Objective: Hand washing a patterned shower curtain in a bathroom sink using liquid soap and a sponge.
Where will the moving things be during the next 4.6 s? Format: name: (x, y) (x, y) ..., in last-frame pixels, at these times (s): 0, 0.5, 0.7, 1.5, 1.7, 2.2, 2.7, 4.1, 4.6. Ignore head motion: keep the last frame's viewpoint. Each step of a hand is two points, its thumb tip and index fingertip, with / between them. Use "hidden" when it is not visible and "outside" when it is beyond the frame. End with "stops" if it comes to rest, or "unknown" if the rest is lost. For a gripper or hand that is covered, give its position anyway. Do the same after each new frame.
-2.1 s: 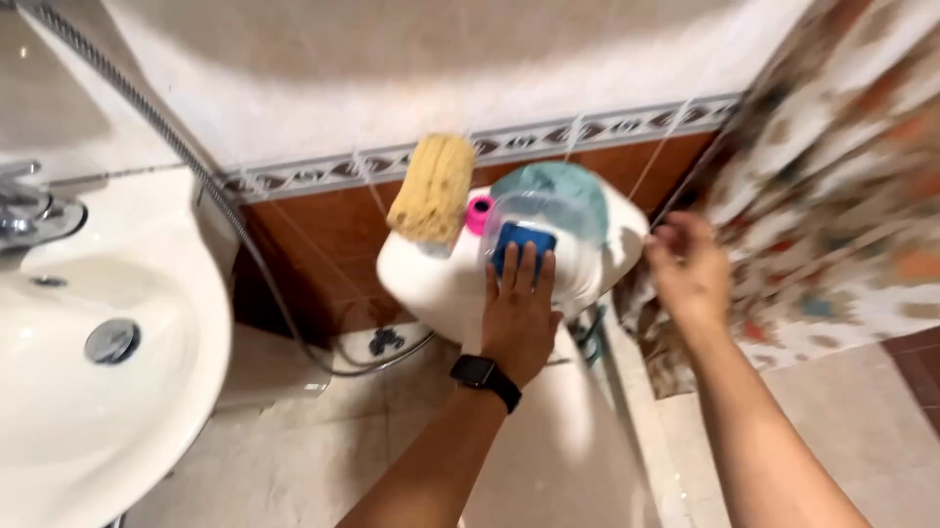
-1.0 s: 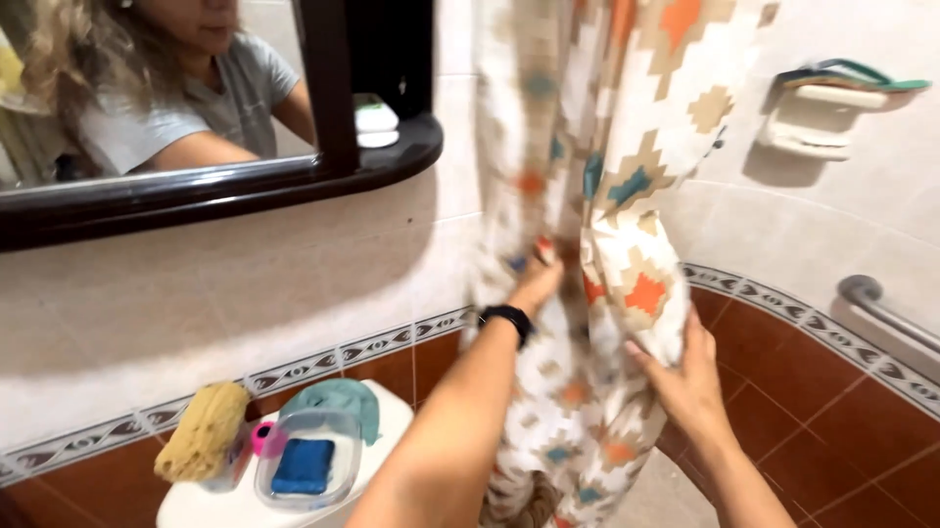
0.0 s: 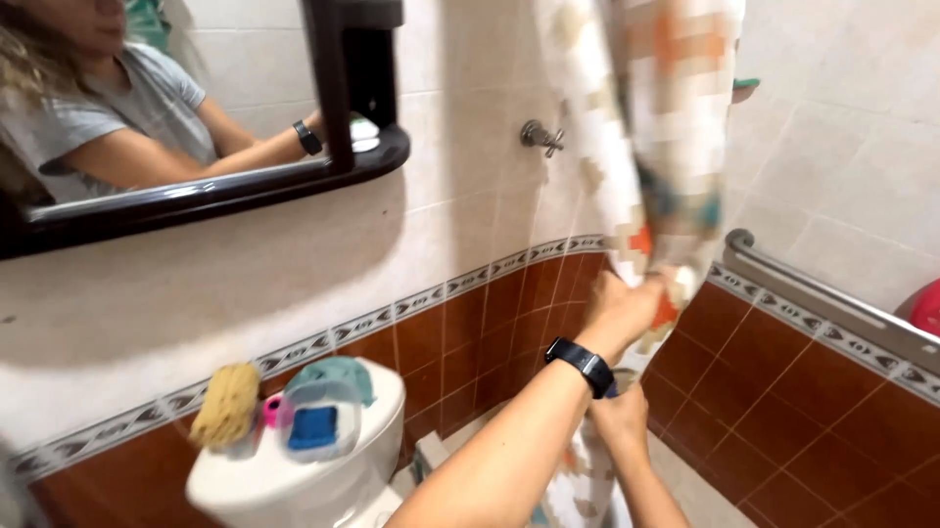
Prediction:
patterned shower curtain: (654, 235) (491, 292) (392, 302) outside outside outside outside outside outside
left hand: (666, 272)/(653, 280) (439, 449)/(426, 429) (277, 361)/(287, 344) outside unknown
right hand: (582, 381)/(605, 374) (439, 290)/(411, 286) outside/(337, 437) outside outside outside outside outside outside/(108, 522)

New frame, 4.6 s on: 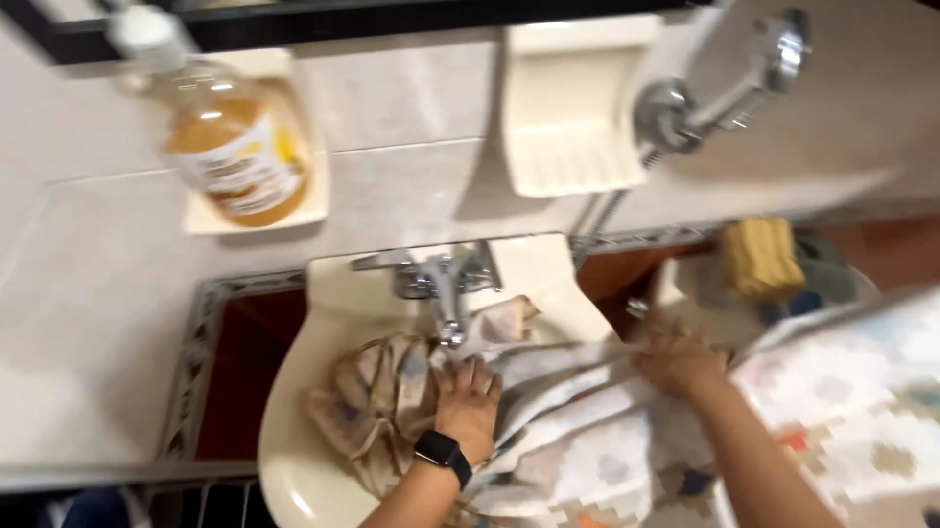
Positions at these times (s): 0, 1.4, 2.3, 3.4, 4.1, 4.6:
patterned shower curtain: (602, 433) (699, 386) (633, 411) (546, 431) (531, 424) (550, 419)
blue rectangular sponge: hidden (780, 303) (844, 266) (489, 410) (457, 380) (485, 350)
left hand: (484, 429)/(491, 382) (709, 271)/(703, 251) (575, 389)/(538, 355) (461, 428)/(434, 398) (439, 368)/(462, 352) (446, 375)/(469, 381)
right hand: (633, 355)/(649, 327) (762, 299)/(818, 292) (838, 277)/(844, 280) (493, 429)/(486, 393) (436, 376)/(445, 357) (455, 361)/(471, 347)

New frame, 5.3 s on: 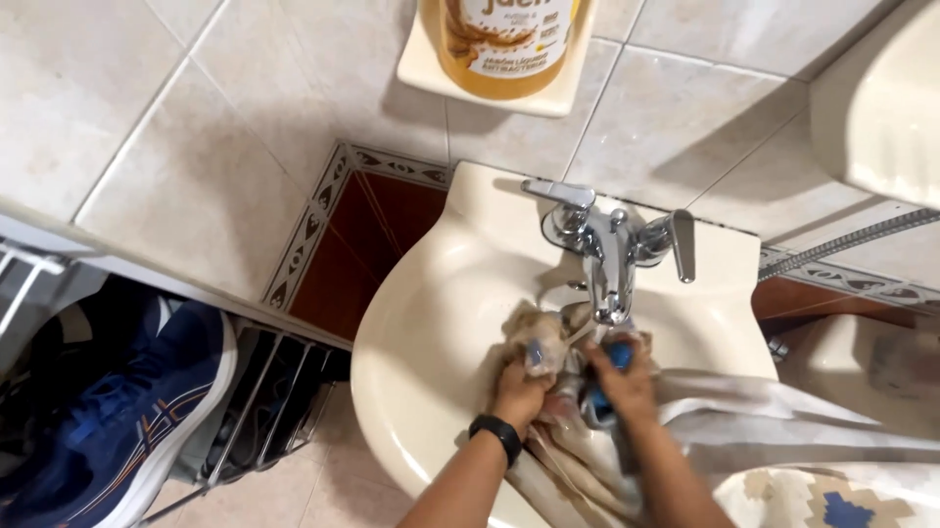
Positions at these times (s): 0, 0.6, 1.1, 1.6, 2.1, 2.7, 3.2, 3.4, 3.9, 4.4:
patterned shower curtain: (683, 440) (686, 445) (681, 436) (700, 437) (681, 429) (679, 441) (698, 430) (704, 438) (703, 436) (693, 430)
blue rectangular sponge: (614, 364) (547, 370) (563, 361) (640, 420) (558, 362) (576, 416) (599, 380) (584, 360) (603, 345) (571, 370)
left hand: (558, 370)/(522, 339) (544, 347)/(573, 352) (505, 353)/(511, 339) (587, 371)/(592, 352) (548, 347)/(574, 347) (578, 390)/(564, 365) (548, 352)/(545, 337) (564, 347)/(578, 340) (549, 333)/(585, 339) (554, 327)/(566, 331)
right hand: (587, 351)/(611, 340) (533, 358)/(560, 332) (543, 376)/(570, 338) (620, 426)/(617, 389) (552, 358)/(567, 332) (579, 364)/(581, 348) (592, 382)/(605, 355) (559, 368)/(586, 329) (586, 340)/(603, 331) (557, 371)/(579, 341)

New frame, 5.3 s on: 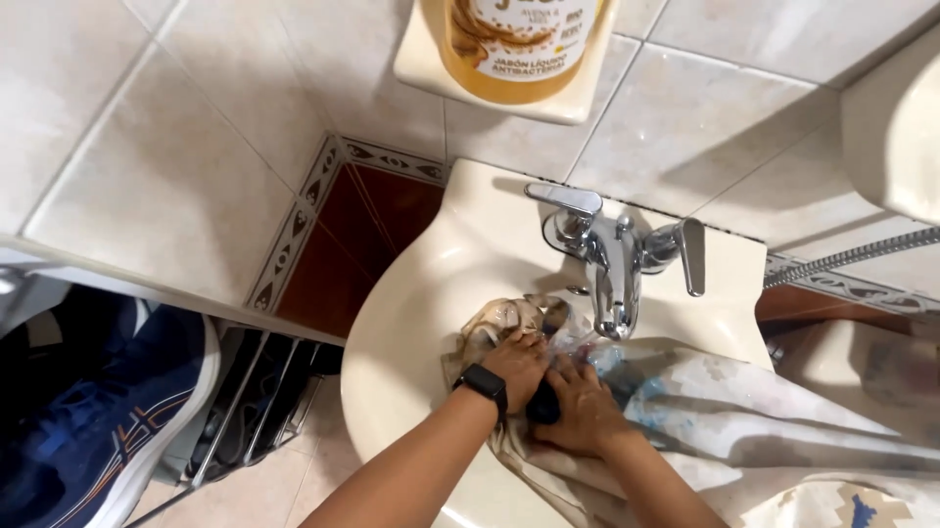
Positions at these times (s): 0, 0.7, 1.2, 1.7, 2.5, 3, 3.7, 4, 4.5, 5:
patterned shower curtain: (683, 425) (685, 424) (698, 430) (686, 431) (699, 443) (689, 413) (687, 411) (685, 423) (681, 431) (705, 435)
blue rectangular sponge: (543, 402) (555, 430) (605, 395) (559, 403) (569, 433) (585, 363) (587, 337) (590, 344) (579, 364) (606, 373)
left hand: (531, 378)/(544, 356) (539, 382)/(556, 346) (518, 431)/(524, 383) (537, 386)/(545, 351) (534, 422)/(538, 404) (517, 336)/(502, 292) (543, 359)/(574, 359) (534, 355)/(575, 354) (551, 340)/(579, 344) (538, 348)/(533, 341)
right hand: (538, 437)/(550, 367) (549, 449)/(550, 407) (592, 386)/(601, 366) (543, 400)/(568, 352) (556, 440)/(572, 400) (596, 337)/(594, 323) (559, 334)/(567, 338) (562, 342)/(570, 335) (560, 354)/(582, 334) (614, 356)/(620, 342)

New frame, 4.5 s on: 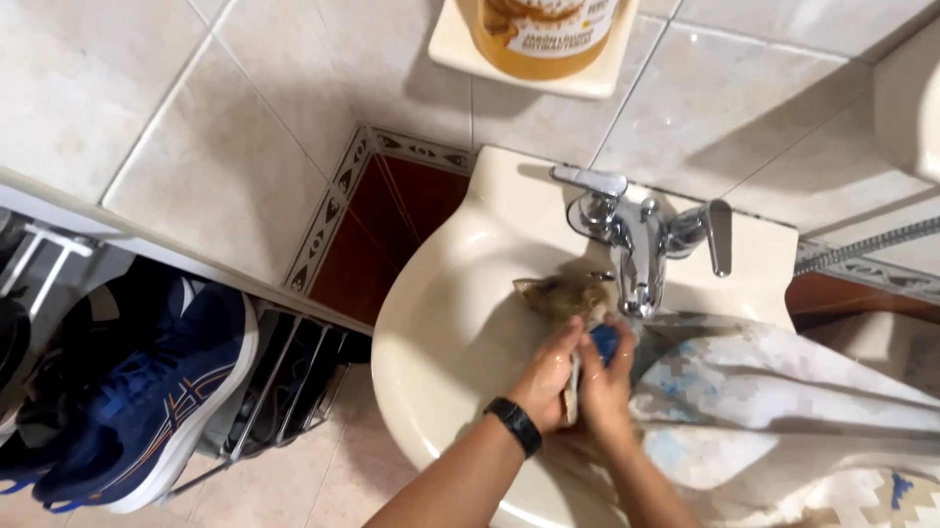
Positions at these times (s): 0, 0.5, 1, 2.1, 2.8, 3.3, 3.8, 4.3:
patterned shower curtain: (705, 411) (729, 415) (719, 416) (691, 422) (691, 422) outside outside outside
blue rectangular sponge: (602, 345) (630, 354) hidden (607, 359) outside outside outside outside
chrome faucet lever: (720, 236) (720, 236) (720, 236) (744, 213) (754, 220) stops
left hand: (575, 321)/(602, 326) (562, 328)/(557, 322) (594, 371)/(597, 353) (589, 389)/(614, 332) outside outside outside outside
right hand: (584, 335)/(606, 317) (638, 338)/(644, 325) (645, 329)/(630, 320) (760, 244)/(777, 208) outside outside outside outside

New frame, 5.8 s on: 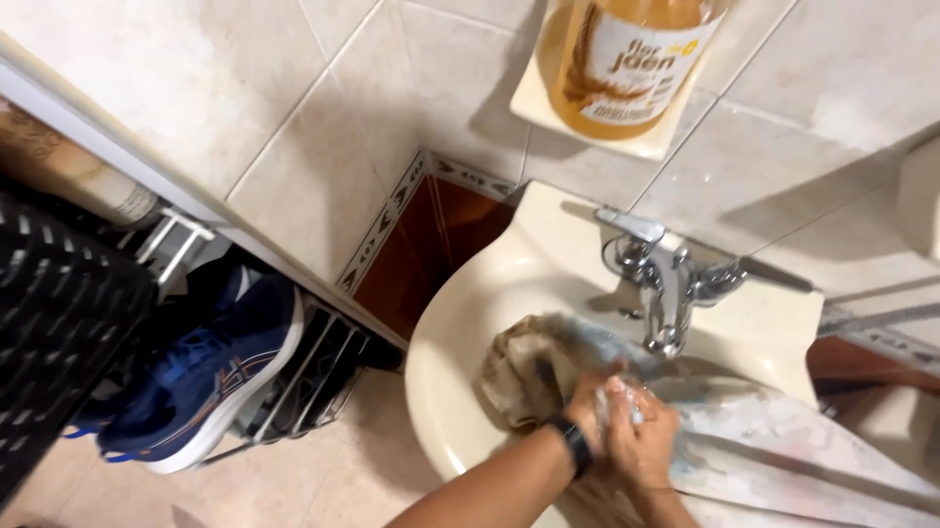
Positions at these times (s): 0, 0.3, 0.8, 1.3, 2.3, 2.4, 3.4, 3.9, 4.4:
patterned shower curtain: (690, 433) (711, 446) (711, 431) (746, 458) (726, 465) (705, 460) (684, 444) (692, 441) (701, 457)
left hand: (624, 366)/(631, 378) (643, 389)/(648, 395) (632, 383)/(641, 388) (646, 395)/(654, 410) (657, 398)/(661, 429) (651, 451)/(640, 463) (629, 386)/(641, 395) (611, 417)/(624, 344) (624, 413)/(613, 390)
right hand: (624, 387)/(624, 378) (635, 381)/(635, 400) (729, 362)/(723, 371) (639, 418)/(654, 410) (652, 422)/(656, 436) (690, 416)/(684, 446) (614, 397)/(628, 395) (752, 390)/(717, 387) (752, 429)/(748, 419)

